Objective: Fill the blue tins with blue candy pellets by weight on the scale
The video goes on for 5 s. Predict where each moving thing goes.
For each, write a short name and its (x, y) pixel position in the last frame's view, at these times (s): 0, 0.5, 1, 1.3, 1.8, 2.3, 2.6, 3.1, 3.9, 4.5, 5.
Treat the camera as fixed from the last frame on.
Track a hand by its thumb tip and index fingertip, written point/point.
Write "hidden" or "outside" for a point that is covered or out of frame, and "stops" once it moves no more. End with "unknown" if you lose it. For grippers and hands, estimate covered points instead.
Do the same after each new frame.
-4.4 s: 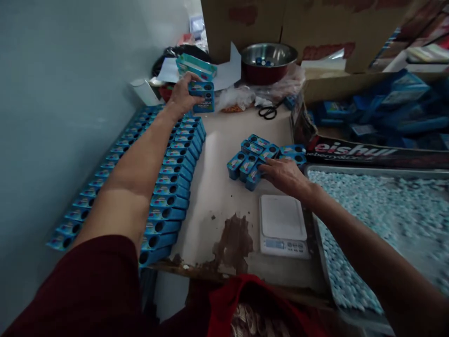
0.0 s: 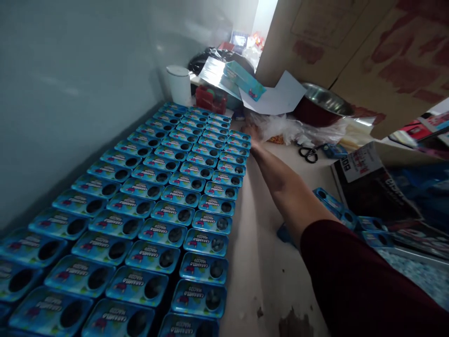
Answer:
blue candy tin: outside outside outside outside outside (397, 335) outside outside outside outside (293, 92)

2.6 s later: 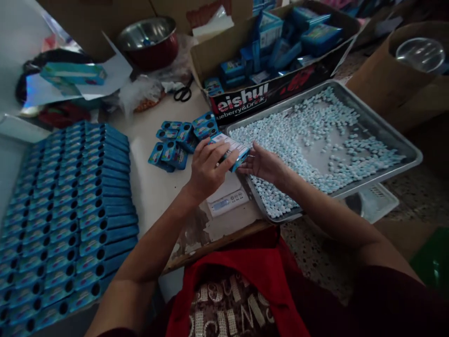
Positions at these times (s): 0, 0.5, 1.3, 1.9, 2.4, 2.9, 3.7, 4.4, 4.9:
blue candy tin: (233, 153) (233, 148) (210, 177) (220, 169) (41, 73) hidden hidden hidden hidden
blue candy tin: (185, 136) (185, 136) (185, 136) (185, 136) (182, 137) (212, 166) (215, 177) stops
left hand: (227, 161)/(236, 156) (230, 153)/(225, 143) (183, 187)/(170, 175) (225, 179)/(220, 163) (60, 77)/(22, 58) (110, 110)/(107, 120) (109, 202)/(107, 173) (204, 184)/(199, 169) (185, 204)/(188, 180)
right hand: (249, 138)/(242, 150) (254, 146)/(251, 144) (270, 171)/(277, 161) (199, 135)/(191, 132) (191, 134)/(194, 136) (223, 167)/(225, 174) (273, 185)/(269, 164) (268, 170)/(275, 168) (216, 172)/(217, 172)

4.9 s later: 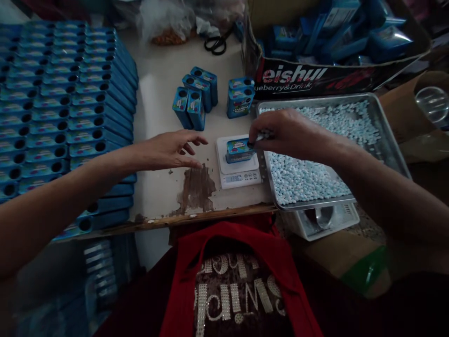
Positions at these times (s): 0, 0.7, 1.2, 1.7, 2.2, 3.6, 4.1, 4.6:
left hand: (208, 165)/(208, 144) (206, 157)/(202, 139) (244, 164)/(234, 133) (243, 165)/(239, 139) (242, 171)/(240, 140) (210, 160)/(208, 142) (207, 157)/(202, 141) (221, 160)/(218, 140)

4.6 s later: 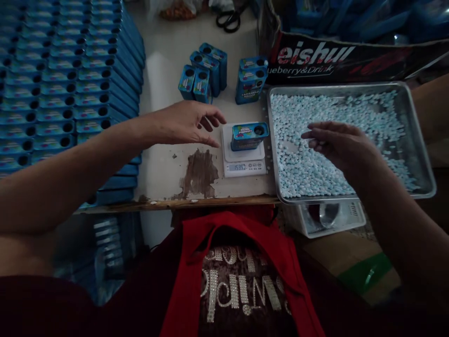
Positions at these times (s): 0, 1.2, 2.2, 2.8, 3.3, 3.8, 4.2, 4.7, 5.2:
blue candy tin: (249, 136) outside hidden hidden hidden hidden hidden hidden hidden
blue candy tin: (202, 86) (202, 86) (204, 95) (248, 130) stops
left hand: (226, 146)/(224, 125) outside outside (55, 148)/(74, 103) (170, 163)/(178, 136) (234, 151)/(232, 117) (237, 147)/(229, 125) (221, 146)/(212, 129) (226, 133)/(216, 118)
right hand: (306, 132)/(310, 131) (216, 84)/(212, 92) (212, 82)/(214, 90) (269, 128)/(266, 118) (297, 159)/(296, 151) (317, 127)/(321, 136) (318, 56)/(295, 89) (290, 45)/(265, 89) (333, 92)/(329, 108)

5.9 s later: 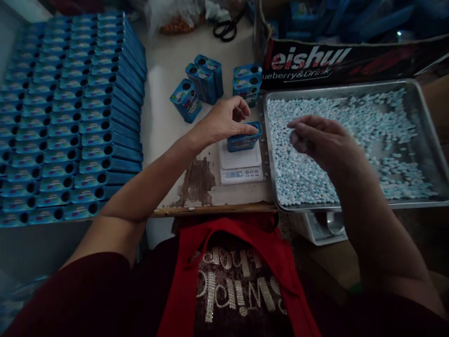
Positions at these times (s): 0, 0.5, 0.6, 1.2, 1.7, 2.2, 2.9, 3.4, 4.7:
blue candy tin: (243, 137) (242, 137) (242, 137) (242, 137) (242, 137) (242, 137) (242, 137) (242, 135) (134, 201)
left hand: (254, 133)/(247, 115) (211, 134)/(197, 118) (209, 137)/(197, 121) (210, 141)/(202, 122) (206, 141)/(192, 132) (196, 150)/(194, 140) (212, 153)/(209, 140) (232, 146)/(225, 120) (127, 208)/(143, 192)
right hand: (286, 125)/(288, 127) (261, 126)/(250, 132) (257, 130)/(248, 131) (247, 117)/(247, 125) (286, 161)/(285, 146) (294, 147)/(297, 151) (289, 133)/(299, 142) (262, 100)/(266, 119) (197, 99)/(204, 99)

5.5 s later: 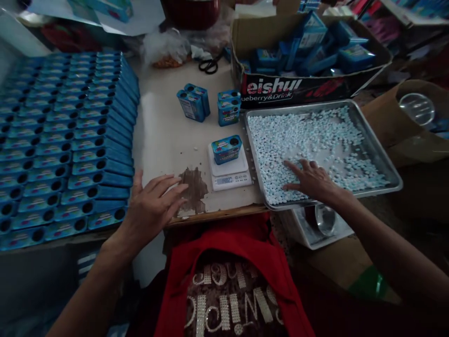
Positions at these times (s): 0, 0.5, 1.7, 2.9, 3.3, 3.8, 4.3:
left hand: (180, 193)/(187, 188) (194, 178)/(195, 164) (204, 165)/(196, 147) (215, 167)/(206, 162) (232, 243)/(236, 237) (230, 250)/(236, 238) (197, 201)/(196, 190)
right hand: (281, 183)/(284, 161) (287, 145)/(291, 145) (224, 89)/(231, 98) (285, 148)/(287, 149) (295, 163)/(304, 154) (296, 152)/(306, 158) (258, 141)/(268, 140)

